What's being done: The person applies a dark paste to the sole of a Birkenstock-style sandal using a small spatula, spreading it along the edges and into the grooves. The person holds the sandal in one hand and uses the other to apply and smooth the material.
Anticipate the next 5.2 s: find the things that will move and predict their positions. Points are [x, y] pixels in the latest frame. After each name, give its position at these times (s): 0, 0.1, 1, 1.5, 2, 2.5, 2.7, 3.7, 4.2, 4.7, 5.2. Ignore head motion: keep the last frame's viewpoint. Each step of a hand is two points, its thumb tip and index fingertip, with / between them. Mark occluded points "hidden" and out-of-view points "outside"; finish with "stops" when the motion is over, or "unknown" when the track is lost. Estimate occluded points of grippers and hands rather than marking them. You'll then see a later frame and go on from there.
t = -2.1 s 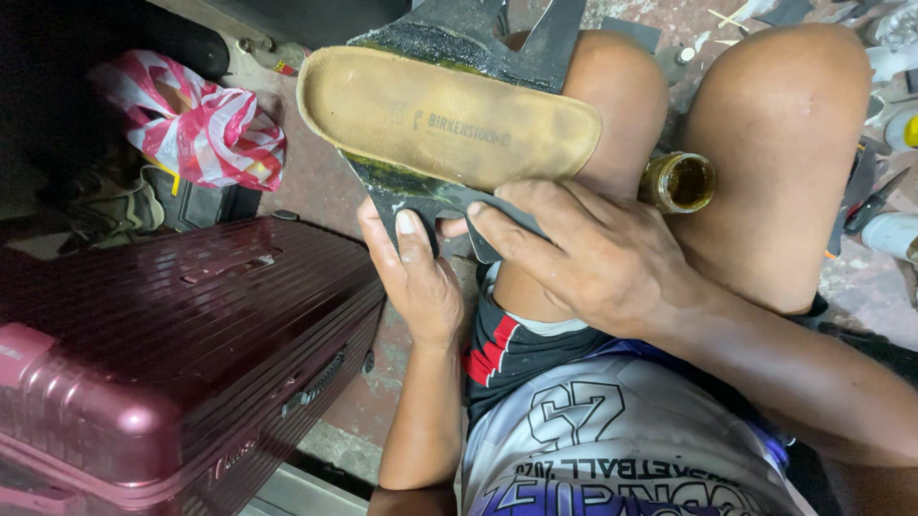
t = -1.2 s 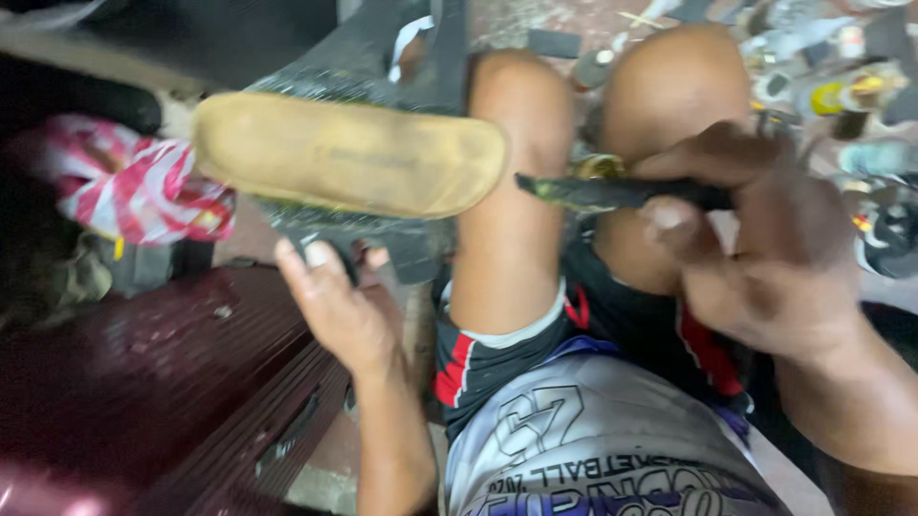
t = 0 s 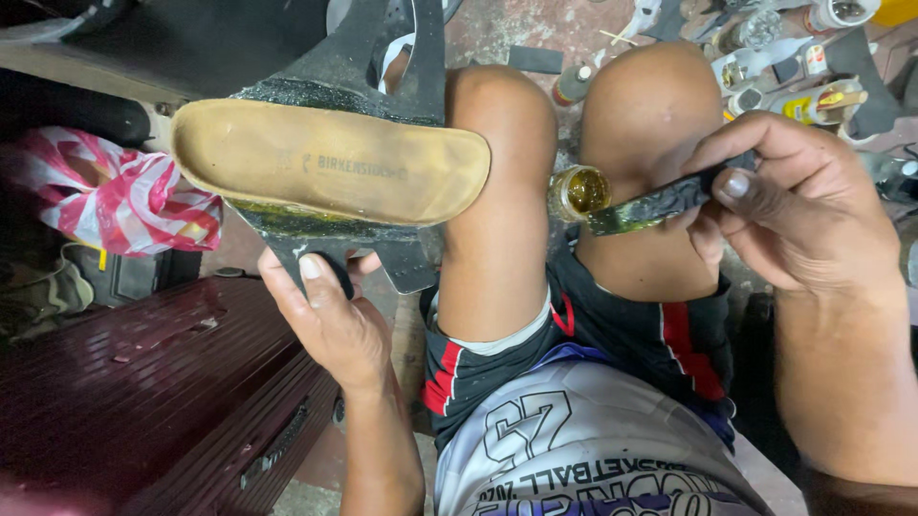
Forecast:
flat black glue spatula: [671, 198] [669, 210] [425, 234] [432, 239] [463, 244] [452, 245] [459, 244] [490, 244] [450, 248] [456, 250] [499, 236]
right hand: [736, 177]/[711, 167] [704, 190]/[684, 175] [487, 267]/[435, 238] [497, 269]/[445, 241] [492, 266]/[443, 246] [487, 278]/[423, 253] [496, 276]/[433, 252] [526, 271]/[467, 249] [482, 279]/[426, 256] [490, 283]/[436, 259] [535, 239]/[507, 220]

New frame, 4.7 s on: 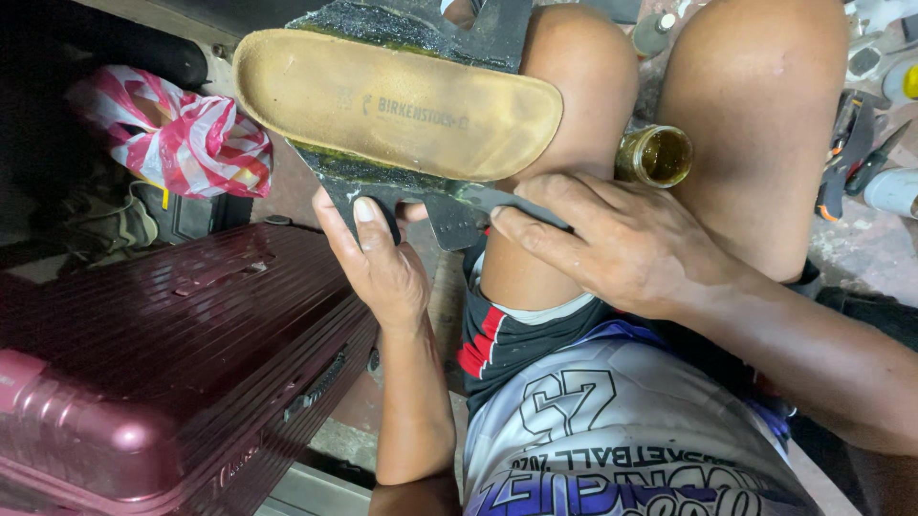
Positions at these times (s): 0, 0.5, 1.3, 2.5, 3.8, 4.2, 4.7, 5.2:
tan cork sandal with black straps: [399, 107] [401, 105] [415, 105] [438, 105] [456, 108] [453, 110] [430, 110] [364, 122]
flat black glue spatula: [522, 206] [578, 193] [792, 163] [624, 243] [513, 203] [482, 194] [447, 155] [357, 188]
left hand: [357, 202]/[354, 174] [356, 200]/[351, 167] [353, 191]/[344, 162] [377, 204]/[381, 169] [406, 207]/[408, 171] [408, 210]/[409, 171] [387, 212]/[391, 171] [336, 218]/[330, 177]
right hand: [555, 246]/[500, 215] [619, 200]/[593, 175] [805, 171]/[802, 134] [712, 254]/[705, 229] [557, 235]/[505, 213] [519, 227]/[475, 203] [488, 173]/[486, 133] [445, 217]/[393, 182]

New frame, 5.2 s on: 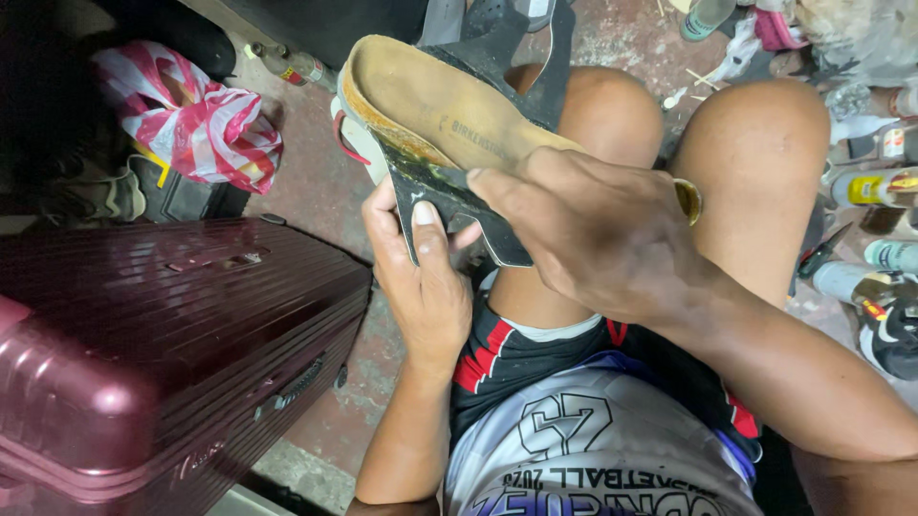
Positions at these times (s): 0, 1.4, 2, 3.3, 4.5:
tan cork sandal with black straps: [459, 132] [485, 131] [504, 130] [456, 118] [459, 115]
flat black glue spatula: [459, 182] [743, 202] [821, 223] [571, 173] [526, 163]
left hand: [417, 208]/[413, 173] [463, 206]/[464, 198] [494, 210]/[495, 208] [463, 189]/[456, 175] [468, 193]/[459, 183]
right hand: [524, 219]/[497, 181] [772, 204]/[752, 194] [843, 237]/[874, 195] [606, 195]/[598, 159] [606, 210]/[545, 155]

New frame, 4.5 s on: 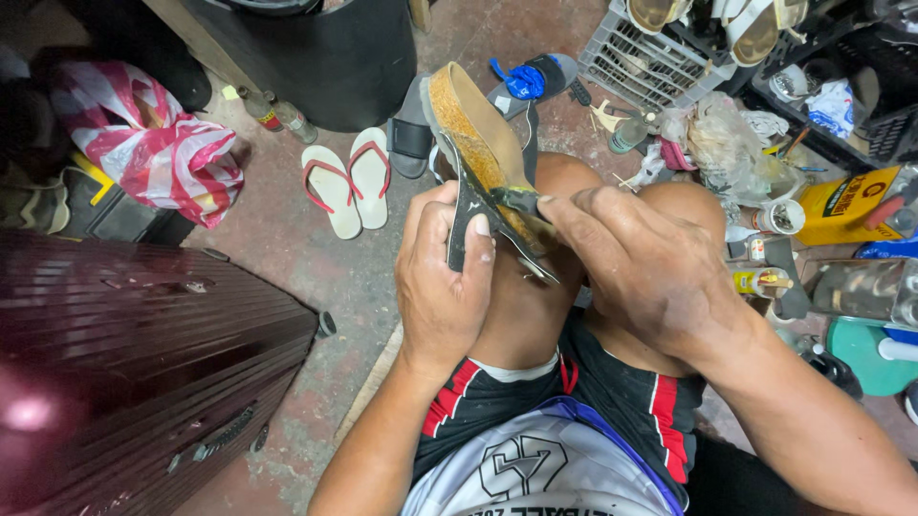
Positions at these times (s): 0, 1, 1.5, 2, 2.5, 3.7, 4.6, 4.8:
tan cork sandal with black straps: [483, 161] [526, 168] [525, 156] [507, 155] [504, 157] [508, 159] [523, 183] [530, 182]
flat black glue spatula: [531, 204] [639, 270] [651, 225] [556, 200] [549, 203] [531, 186] [684, 267] [693, 269]
left hand: [482, 221]/[473, 214] [503, 228]/[503, 215] [518, 225]/[512, 208] [510, 228]/[502, 207] [503, 228]/[499, 205] [503, 236]/[496, 214] [503, 250]/[501, 227] [511, 248]/[508, 232]
right hand: [586, 246]/[550, 197] [648, 283]/[648, 269] [676, 257]/[692, 223] [580, 235]/[584, 199] [566, 232]/[572, 194] [555, 232]/[560, 191] [716, 296]/[714, 272] [656, 298]/[649, 282]

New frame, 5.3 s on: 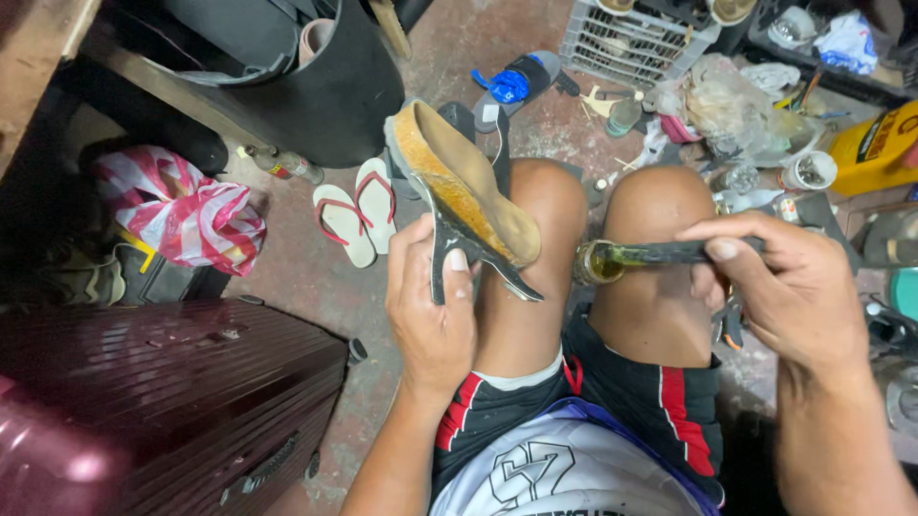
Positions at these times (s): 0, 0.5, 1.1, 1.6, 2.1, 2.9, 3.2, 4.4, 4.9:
tan cork sandal with black straps: [462, 186] [460, 189] [455, 187] [445, 188] stops
flat black glue spatula: [674, 252] [547, 229] [509, 230] [521, 229] [498, 220] [469, 221] [471, 216] [448, 219] [449, 218]
left hand: [453, 253]/[452, 224] [456, 255]/[464, 248] [454, 259]/[461, 250] [439, 252]/[442, 234] [448, 260]/[454, 253] [445, 264]/[448, 251] [445, 262]/[448, 251] [455, 273]/[452, 260] [449, 271]/[449, 257]
right hand: [709, 242]/[688, 238] [583, 243]/[567, 213] [531, 234]/[518, 205] [568, 255]/[558, 237] [551, 269]/[520, 227] [513, 272]/[493, 223] [516, 266]/[504, 219] [510, 285]/[466, 233] [511, 285]/[472, 233]

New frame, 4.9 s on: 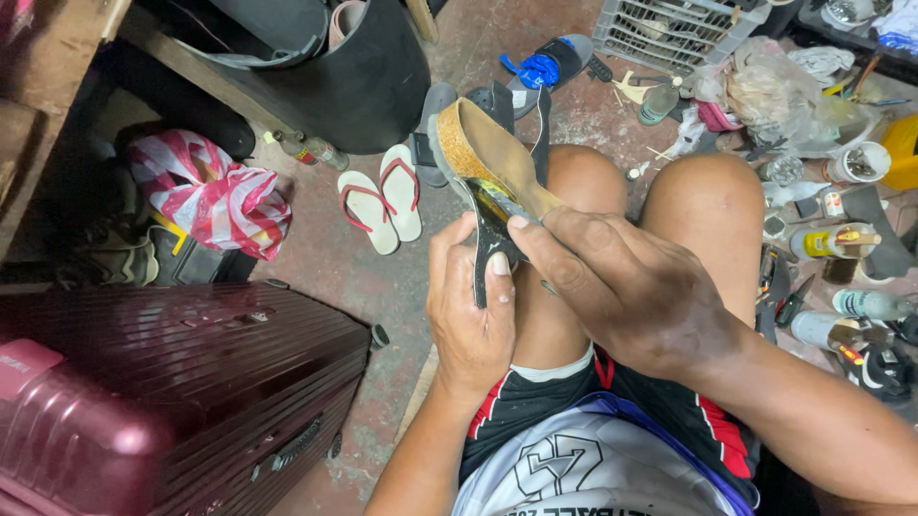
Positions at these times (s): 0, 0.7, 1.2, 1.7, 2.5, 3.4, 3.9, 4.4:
flat black glue spatula: [503, 204] [519, 204] [506, 204] [542, 220] [516, 210] [540, 228] [738, 232] [665, 257]
left hand: [497, 259]/[495, 244] [493, 258]/[496, 246] [489, 254]/[492, 245] [479, 250]/[477, 221] [472, 245]/[479, 224] [462, 225]/[463, 201] [455, 227]/[464, 215] [449, 214]/[459, 198]
right hand: [565, 275]/[529, 219] [580, 275]/[549, 218] [565, 267]/[533, 214] [591, 275]/[572, 232] [576, 279]/[539, 220] [595, 291]/[562, 242] [753, 264]/[741, 216] [698, 272]/[671, 243]

